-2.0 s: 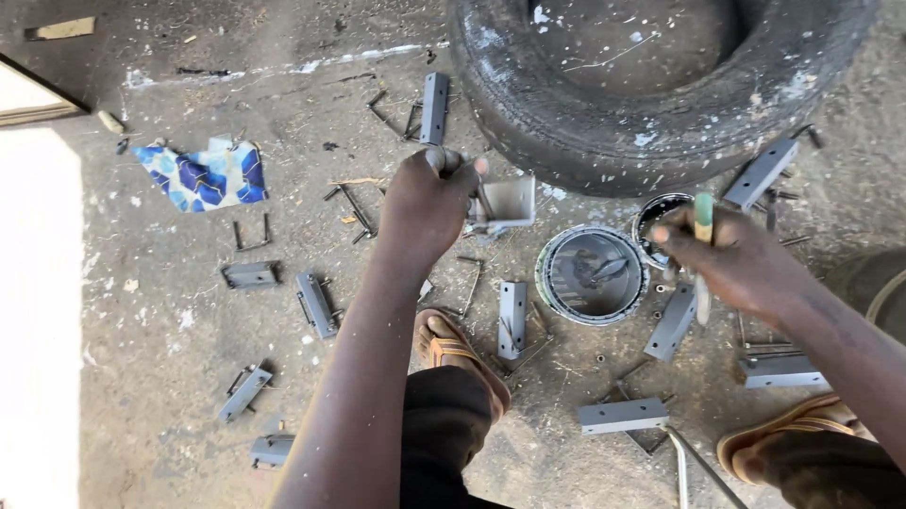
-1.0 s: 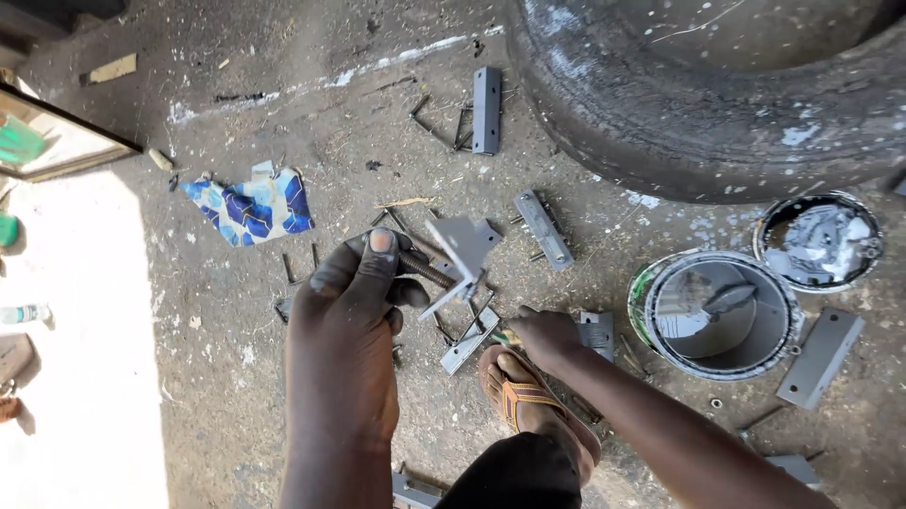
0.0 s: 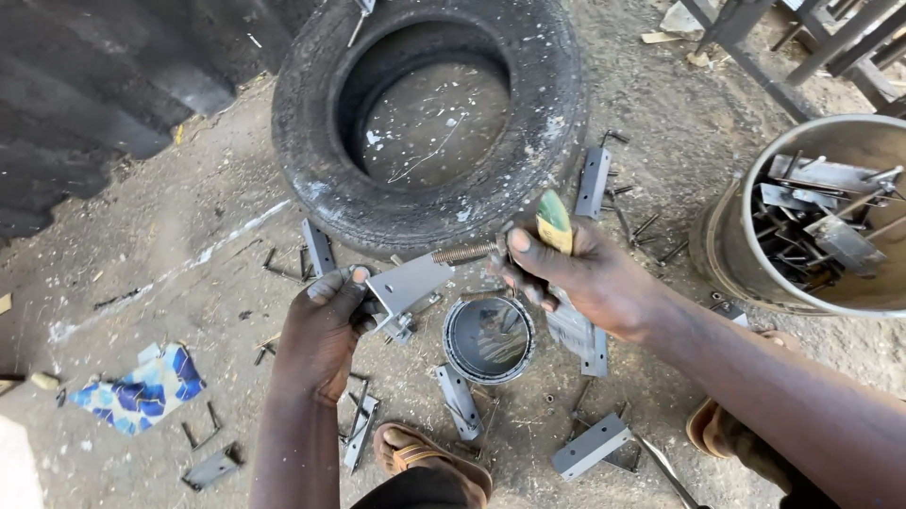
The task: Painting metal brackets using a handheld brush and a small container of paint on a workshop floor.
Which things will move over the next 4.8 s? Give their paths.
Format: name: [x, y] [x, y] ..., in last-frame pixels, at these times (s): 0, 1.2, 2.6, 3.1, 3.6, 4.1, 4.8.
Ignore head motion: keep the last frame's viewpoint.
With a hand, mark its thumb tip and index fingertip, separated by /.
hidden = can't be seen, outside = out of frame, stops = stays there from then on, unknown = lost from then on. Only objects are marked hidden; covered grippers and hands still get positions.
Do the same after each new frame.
green-tipped paintbrush: [562, 269] [534, 268] [522, 285] [519, 286] [527, 279] [530, 282] [509, 294]
grey angle bracket with bolt: [406, 288] [416, 308] [406, 304] [406, 305] [416, 306] [421, 325] [421, 310]
rusty rebar U-bolt: [470, 254] [451, 261] [442, 286] [441, 288] [446, 280] [456, 294] [453, 314]
left hand: [362, 276]/[373, 280] [371, 287]/[389, 288] [363, 280]/[378, 282] [374, 277]/[385, 283] [389, 285]/[385, 285] [390, 299]/[390, 294] [391, 297]/[399, 288]
right hand: [509, 240]/[511, 274] [486, 246]/[479, 258] [476, 284]/[458, 289] [479, 285]/[461, 291] [484, 271]/[465, 277] [489, 283]/[472, 283] [476, 313]/[468, 323]

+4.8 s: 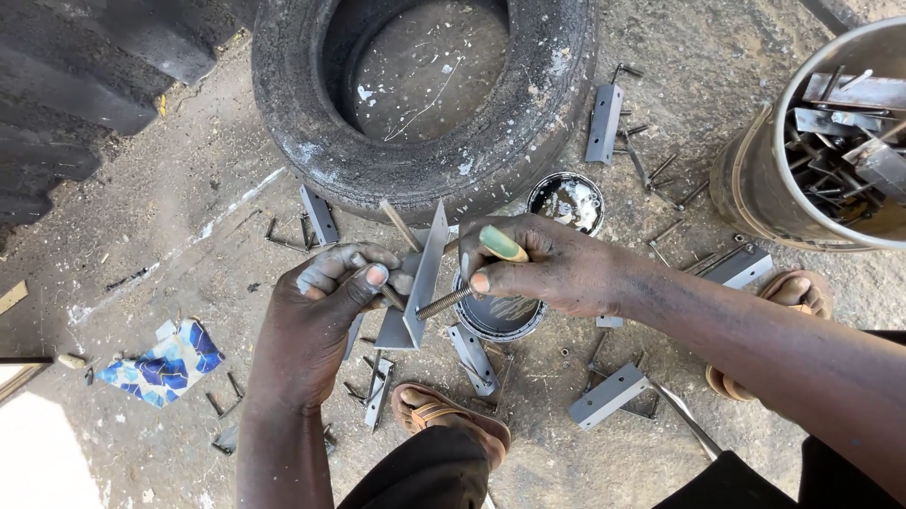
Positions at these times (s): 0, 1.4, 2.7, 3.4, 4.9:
green-tipped paintbrush: [512, 257] [515, 254] [521, 261] [512, 241] [563, 245]
grey angle bracket with bolt: [418, 280] [408, 279] [428, 278] [437, 277] [466, 253]
rusty rebar U-bolt: [452, 283] [441, 269] [453, 269] [440, 267] [471, 248]
left hand: [383, 269]/[392, 257] [366, 263]/[376, 253] [400, 262]/[403, 257] [412, 264]/[419, 253] [463, 275]/[468, 260]
right hand: [476, 280]/[469, 291] [471, 267]/[463, 278] [482, 272]/[474, 285] [471, 265]/[458, 242] [501, 227]/[505, 226]

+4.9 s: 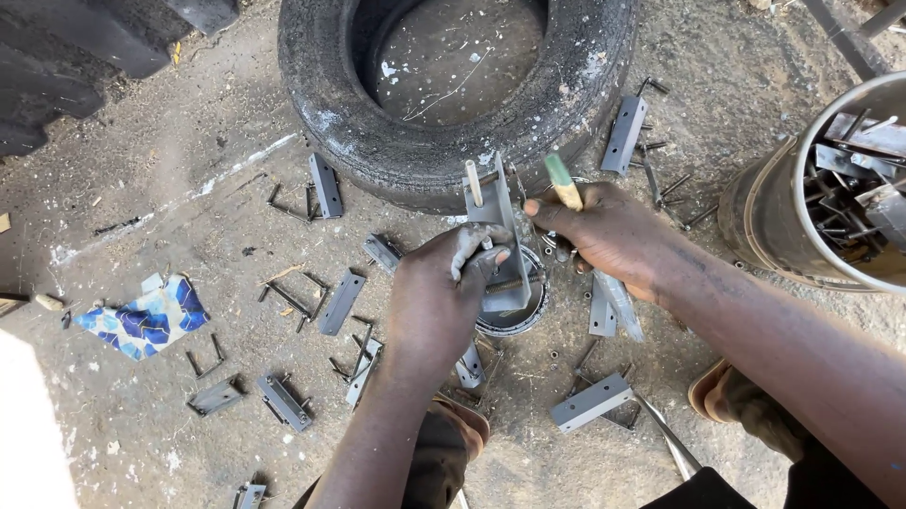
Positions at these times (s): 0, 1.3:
green-tipped paintbrush: [592, 243] [527, 255]
grey angle bracket with bolt: [497, 238] [492, 273]
right hand: [534, 217]/[534, 218] [519, 278]/[521, 269]

